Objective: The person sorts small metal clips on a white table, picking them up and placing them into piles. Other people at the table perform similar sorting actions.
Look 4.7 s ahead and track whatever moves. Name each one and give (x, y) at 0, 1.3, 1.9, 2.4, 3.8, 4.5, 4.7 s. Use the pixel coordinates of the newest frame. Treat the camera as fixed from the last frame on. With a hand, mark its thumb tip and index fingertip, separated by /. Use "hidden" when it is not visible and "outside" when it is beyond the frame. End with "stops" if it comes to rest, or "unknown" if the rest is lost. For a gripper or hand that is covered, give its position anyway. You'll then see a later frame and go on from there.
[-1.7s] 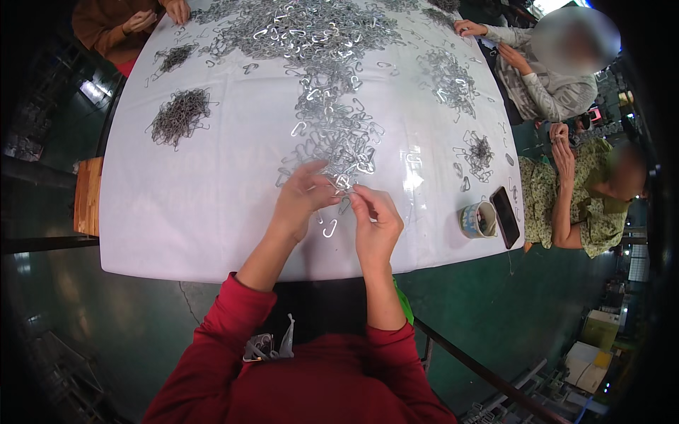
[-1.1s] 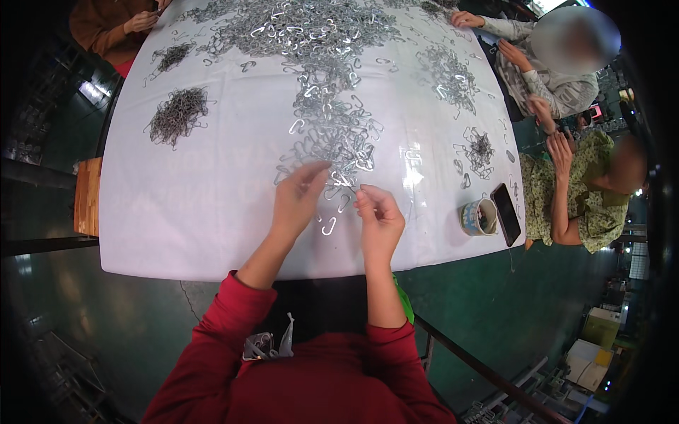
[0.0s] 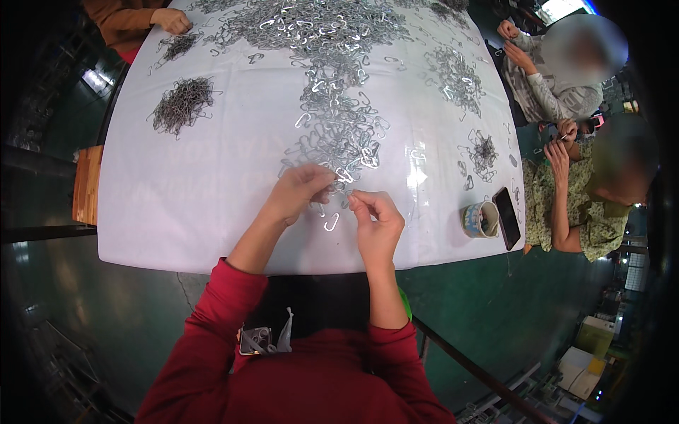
left hand: (331, 174)/(332, 176) (300, 166)/(305, 151) (273, 171)/(276, 148) (259, 168)/(259, 148) (305, 143)/(309, 140) (311, 136)/(317, 137) (312, 139)/(316, 140)
right hand: (353, 197)/(357, 193) (364, 172)/(372, 155) (366, 152)/(362, 137) (322, 202)/(330, 169) (338, 160)/(340, 150) stops

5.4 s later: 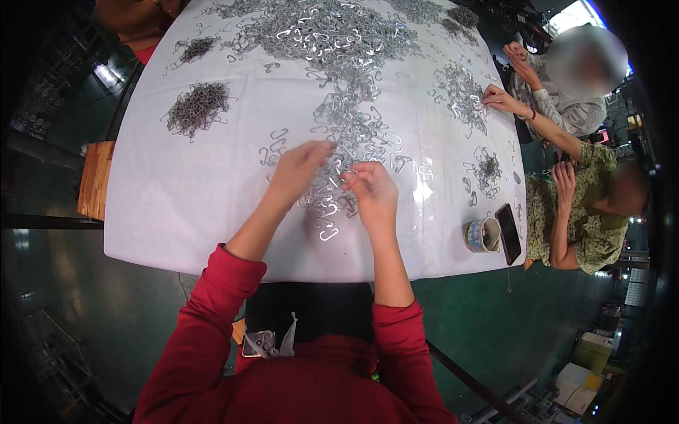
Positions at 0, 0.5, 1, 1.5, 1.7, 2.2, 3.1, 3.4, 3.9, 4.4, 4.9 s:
left hand: (328, 149)/(332, 147) (324, 146)/(324, 137) (329, 155)/(330, 150) (332, 161)/(333, 155) (333, 162)/(336, 157) (335, 162)/(334, 162) (333, 160)/(329, 159) (331, 163)/(330, 163) (322, 158)/(319, 154) (355, 118)/(350, 105) (342, 112)/(345, 104)
right hand: (348, 175)/(352, 169) (341, 179)/(346, 174) (343, 184)/(349, 172) (345, 180)/(343, 173) (342, 183)/(341, 174) (346, 187)/(344, 180) (350, 189)/(351, 180) (344, 192)/(342, 186) (346, 187)/(350, 178) (361, 189)/(365, 181) (353, 156)/(368, 134)

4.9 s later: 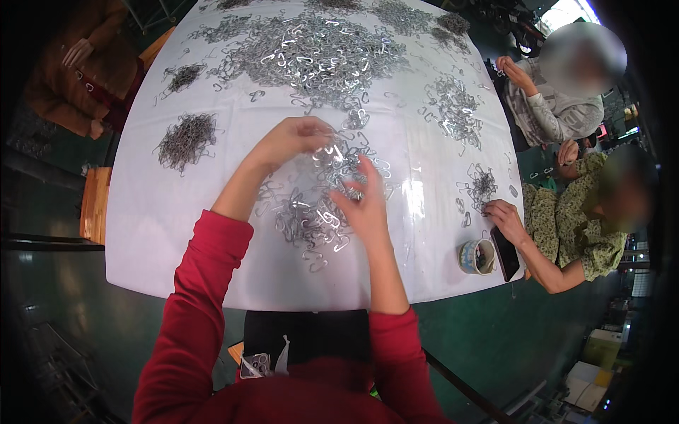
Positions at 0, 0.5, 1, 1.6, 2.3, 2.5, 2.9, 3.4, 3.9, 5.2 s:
tangled silver clips: hidden hidden (337, 197) (355, 215) (369, 237) (376, 238) (371, 224) (367, 227) (367, 223) (350, 208)
left hand: (326, 142)/(330, 133) (302, 155)/(310, 148) (325, 199)/(332, 175) (344, 205)/(345, 200) (353, 222)/(356, 214) (366, 238)/(374, 233) (363, 228)/(365, 223) (359, 228)/(361, 225) (362, 225)/(365, 219) (339, 206)/(344, 203)
right hand: (339, 187)/(354, 163) (354, 186)/(355, 174) (343, 206)/(343, 194) (366, 224)/(364, 218) (387, 237)/(384, 225) (396, 238)/(393, 225) (390, 235)/(388, 221) (391, 230)/(391, 217) (363, 241)/(375, 209) (366, 208)/(365, 202)

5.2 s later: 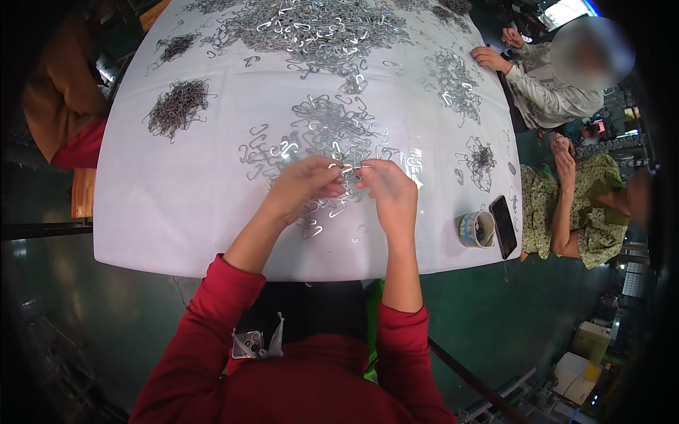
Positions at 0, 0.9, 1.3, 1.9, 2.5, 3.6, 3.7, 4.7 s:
tangled silver clips: (347, 171) (349, 179) (340, 183) (346, 182) hidden hidden hidden hidden
tangled clump of silver clips: (353, 84) (353, 84) (353, 84) (353, 84) (356, 83) (364, 191) (361, 190) (350, 180)
left hand: (336, 167)/(341, 166) (333, 165)/(335, 161) (325, 155)/(339, 157) (337, 165)/(349, 170) (355, 92)/(353, 76) (360, 187)/(365, 181) (353, 183)/(359, 178) (336, 174)/(341, 175)
right hand: (364, 170)/(363, 165) (362, 191)/(366, 184) (336, 197)/(342, 192) (355, 185)/(357, 195) (378, 199)/(376, 210) (355, 196)/(359, 179) (358, 196)/(363, 181) (365, 188)/(363, 181)

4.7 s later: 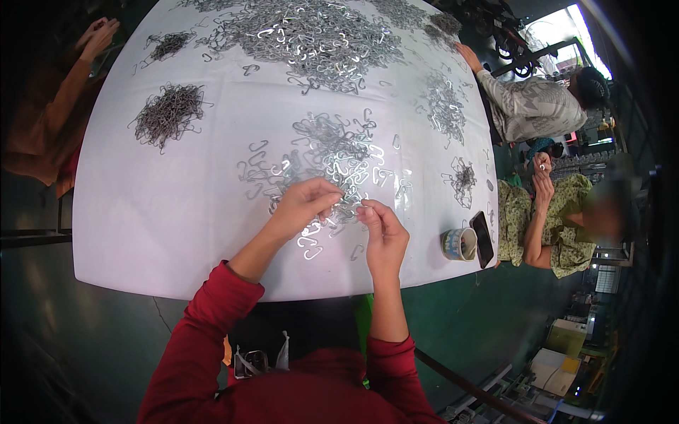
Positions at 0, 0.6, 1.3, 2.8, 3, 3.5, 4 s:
tangled clump of silver clips: (351, 204) (348, 206) (368, 210) (367, 207) (369, 208) hidden hidden
left hand: (336, 196)/(340, 196) (336, 196)/(340, 197) (350, 201)/(354, 194) (357, 201)/(357, 196) (354, 195)/(357, 195) (335, 166)/(338, 157) (319, 140)/(321, 137)
right hand: (365, 211)/(363, 204) (367, 209)/(362, 203) (383, 217)/(381, 209) (380, 209)/(382, 201) (375, 208)/(371, 201) (373, 218)/(368, 199) (369, 205)/(369, 192)

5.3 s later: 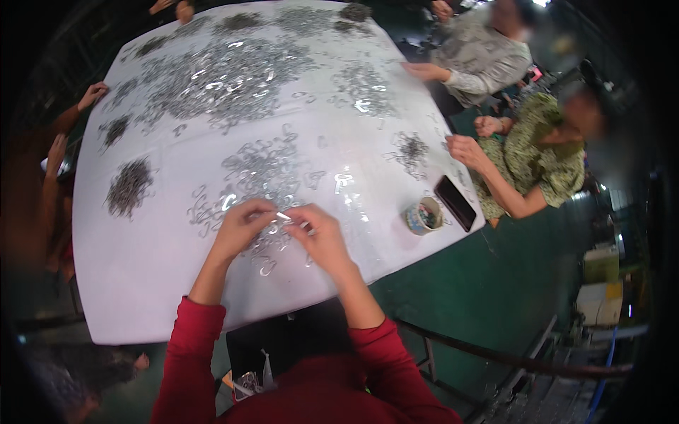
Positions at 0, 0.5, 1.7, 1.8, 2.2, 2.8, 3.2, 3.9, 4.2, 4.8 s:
small bunch of silver clips: (282, 217) (268, 218) (278, 209) (275, 211) (275, 220) (271, 227) (272, 220) (261, 220) hidden hidden
left hand: (273, 214)/(274, 211) (259, 213)/(263, 211) (259, 208)/(264, 203) (258, 208)/(264, 203) (262, 210)/(268, 209) (264, 211)/(270, 213) (251, 202)/(277, 201) (243, 207)/(274, 208) (241, 202)/(242, 189) (286, 226)/(289, 224)
right hand: (289, 226)/(287, 213) (273, 228)/(279, 218) (286, 224)/(287, 206) (294, 212)/(294, 201) (284, 219)/(286, 234) (278, 221)/(276, 238) (272, 225)/(270, 242) (266, 217)/(262, 232) (293, 210)/(296, 217) (292, 205)/(290, 193)

